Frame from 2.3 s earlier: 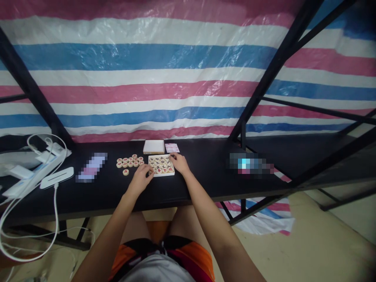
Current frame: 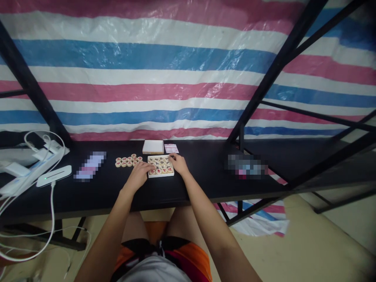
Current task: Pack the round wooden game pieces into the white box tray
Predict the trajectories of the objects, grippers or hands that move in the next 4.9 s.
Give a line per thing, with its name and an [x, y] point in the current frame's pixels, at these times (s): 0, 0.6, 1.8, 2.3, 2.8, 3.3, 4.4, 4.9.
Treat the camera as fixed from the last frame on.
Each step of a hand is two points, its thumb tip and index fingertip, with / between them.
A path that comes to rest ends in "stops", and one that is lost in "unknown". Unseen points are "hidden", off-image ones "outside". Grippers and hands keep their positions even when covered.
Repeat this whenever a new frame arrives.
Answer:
round wooden game piece: [141, 164] [142, 165] [158, 166] hidden hidden hidden hidden hidden
round wooden game piece: [129, 164] [129, 164] [129, 164] [129, 164] hidden hidden [129, 163] [152, 161]
left hand: [144, 172]/[157, 169] [141, 169]/[145, 166] [159, 168]/[159, 168] [164, 173]/[165, 170] [145, 166]/[145, 163] [143, 166]/[145, 165] [136, 166]/[135, 161] [155, 161]/[157, 160]

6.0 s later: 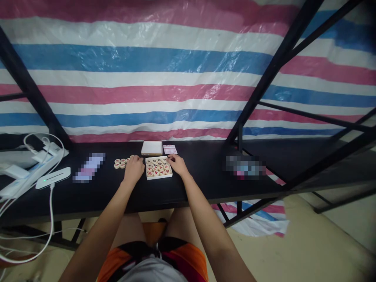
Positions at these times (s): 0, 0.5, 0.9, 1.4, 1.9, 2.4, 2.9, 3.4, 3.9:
round wooden game piece: [128, 161] [128, 161] [128, 161] [133, 161] [139, 162] [154, 164] hidden hidden hidden
round wooden game piece: [116, 166] [116, 166] [116, 166] [116, 166] [116, 166] [116, 166] [120, 165] [123, 165] [127, 164]
round wooden game piece: hidden hidden hidden hidden [124, 160] [124, 160] [124, 160] [137, 159] [137, 159]
left hand: [141, 163]/[143, 161] [142, 164]/[143, 165] [149, 162]/[150, 162] [138, 162]/[138, 161] [139, 164]/[141, 163] [157, 165]/[159, 166] [117, 157]/[113, 154] [136, 157]/[134, 155] [129, 168]/[129, 164]

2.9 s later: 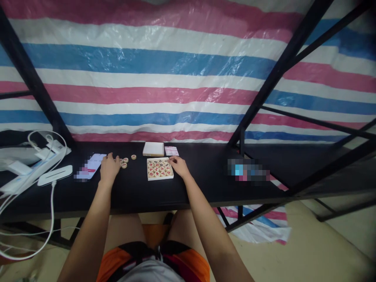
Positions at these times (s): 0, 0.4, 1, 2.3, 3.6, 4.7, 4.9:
round wooden game piece: [121, 165] [125, 164] [128, 164] [157, 163] hidden hidden hidden
round wooden game piece: [124, 165] [124, 165] [124, 165] [124, 165] [162, 158] hidden hidden
round wooden game piece: [126, 160] [139, 159] stops
left hand: [119, 156]/[115, 154] [137, 157]/[135, 155] [130, 167]/[130, 164] [159, 163]/[160, 164] [165, 162]/[166, 162] [138, 166]/[139, 162] [137, 164]/[138, 161]

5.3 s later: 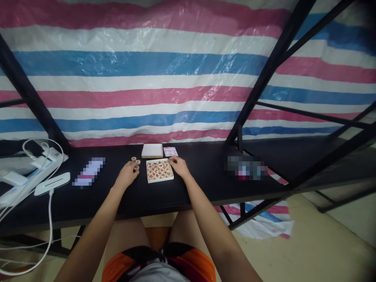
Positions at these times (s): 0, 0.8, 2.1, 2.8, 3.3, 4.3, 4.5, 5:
round wooden game piece: [136, 167] hidden hidden [134, 162] [155, 162] hidden hidden hidden
round wooden game piece: [138, 162] [138, 162] [138, 162] [138, 162] hidden hidden [139, 163] [148, 162]
left hand: [138, 169]/[139, 169] [136, 164]/[136, 163] [139, 161]/[141, 159] [135, 164]/[134, 164] [156, 161]/[156, 162] [142, 161]/[142, 161] [140, 165]/[141, 163] [149, 163]/[149, 161]

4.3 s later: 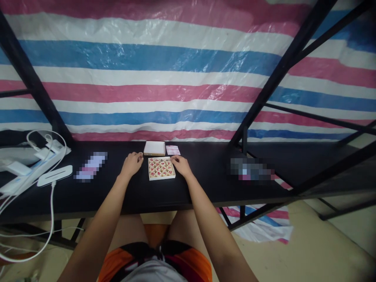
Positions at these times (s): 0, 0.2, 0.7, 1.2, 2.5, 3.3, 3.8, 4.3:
folded pink and white paper: [173, 150] [173, 150] [173, 150] [173, 150] [173, 150] [173, 150] [177, 156] [165, 159]
round wooden game piece: hidden [141, 160] [150, 159] [161, 159] hidden hidden hidden hidden
round wooden game piece: [141, 154] [141, 154] [141, 154] [141, 154] [149, 154] hidden hidden hidden
left hand: [143, 158]/[144, 157] [142, 161]/[142, 159] [151, 160]/[151, 158] [163, 159]/[164, 160] [152, 154]/[152, 154] [154, 155]/[156, 156] [150, 158]/[152, 160] [152, 158]/[153, 160]
right hand: [172, 159]/[170, 160] [172, 159]/[170, 160] [172, 159]/[170, 160] [171, 159]/[169, 160] [172, 159]/[170, 160] [176, 159]/[172, 152] [177, 158]/[177, 158] [166, 157]/[166, 160]

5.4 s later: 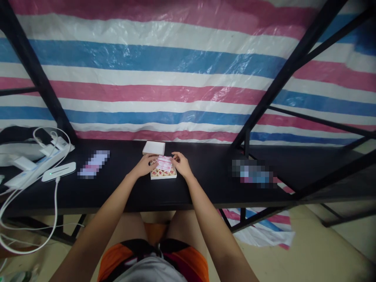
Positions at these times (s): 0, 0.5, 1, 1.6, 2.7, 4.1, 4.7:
box lid with printed top and white inside: [154, 147] [154, 147] [154, 148] [150, 150] [163, 152] [165, 165] [160, 162]
left hand: [158, 163]/[159, 159] [158, 165]/[160, 160] [150, 156]/[149, 150] [144, 156]/[144, 158] [150, 158]/[151, 153] [162, 169]/[161, 163] [157, 163]/[153, 159]
right hand: [171, 159]/[170, 155] [168, 163]/[169, 158] [170, 161]/[168, 159] [173, 158]/[171, 159] [179, 151]/[172, 154] [171, 159]/[171, 160] [167, 160]/[169, 156]

